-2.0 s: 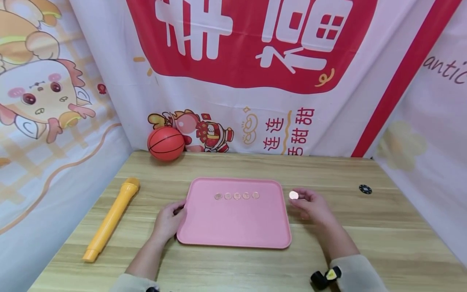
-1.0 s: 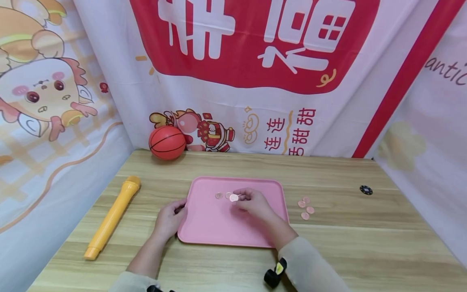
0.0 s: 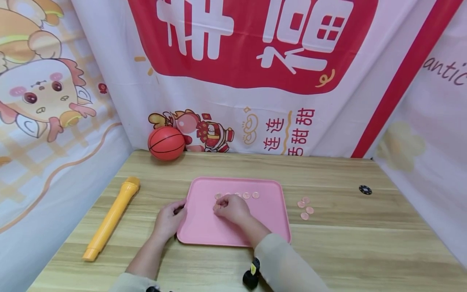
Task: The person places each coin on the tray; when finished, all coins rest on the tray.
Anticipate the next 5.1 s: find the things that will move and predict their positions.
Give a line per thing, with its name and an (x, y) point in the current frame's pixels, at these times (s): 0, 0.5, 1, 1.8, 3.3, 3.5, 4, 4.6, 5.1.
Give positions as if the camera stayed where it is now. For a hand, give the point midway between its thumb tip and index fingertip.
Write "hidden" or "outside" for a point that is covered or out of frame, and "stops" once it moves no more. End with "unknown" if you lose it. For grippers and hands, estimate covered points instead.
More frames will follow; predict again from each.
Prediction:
copper coin: (309, 210) (309, 210) (309, 210) (309, 210) (309, 210) (309, 210) (310, 209) (299, 202) (276, 197)
right hand: (212, 207) (212, 208) (219, 203) (259, 194) (303, 207) (303, 208) (306, 208) (294, 200) (271, 199)

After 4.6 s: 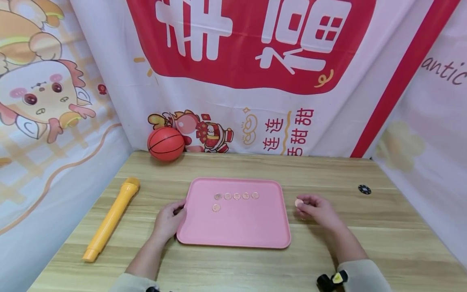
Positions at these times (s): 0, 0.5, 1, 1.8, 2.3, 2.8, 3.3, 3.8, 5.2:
copper coin: (298, 202) (275, 197) (249, 198) (228, 205) stops
right hand: (293, 200) (271, 198) (245, 199) (223, 207) (222, 208) (222, 208) (235, 201) (262, 200) (297, 214)

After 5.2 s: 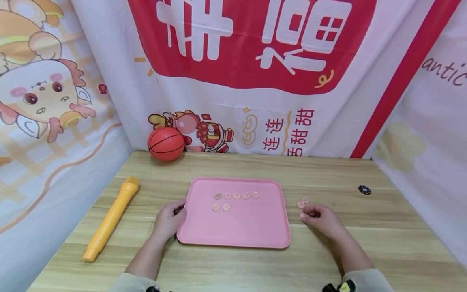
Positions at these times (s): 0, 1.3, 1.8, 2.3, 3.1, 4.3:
copper coin: (303, 216) (294, 209) (267, 203) (249, 201) (237, 206) (237, 207)
right hand: (297, 214) (288, 206) (263, 203) (245, 201) (232, 205) (240, 201)

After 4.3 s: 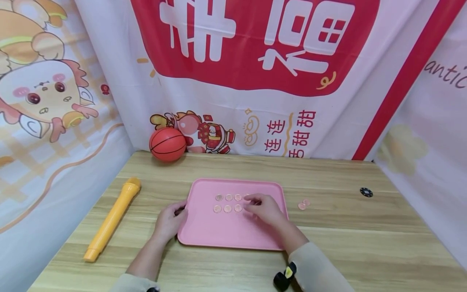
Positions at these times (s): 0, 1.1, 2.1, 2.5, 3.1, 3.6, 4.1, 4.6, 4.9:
copper coin: (302, 206) (302, 206) (302, 205) (302, 205) (292, 201) (270, 201) (253, 204) (249, 207) (249, 207)
right hand: (241, 203) (297, 199) (296, 206) (297, 205) (288, 201) (265, 202) (248, 205) (244, 208) (243, 209)

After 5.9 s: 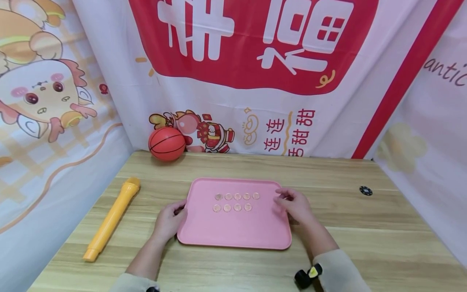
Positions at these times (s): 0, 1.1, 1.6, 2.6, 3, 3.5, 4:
copper coin: hidden (306, 200) (306, 199) (289, 196) (274, 200) (260, 203) (258, 206)
right hand: (272, 194) (301, 198) (301, 199) (284, 196) (269, 200) (255, 204) (252, 205)

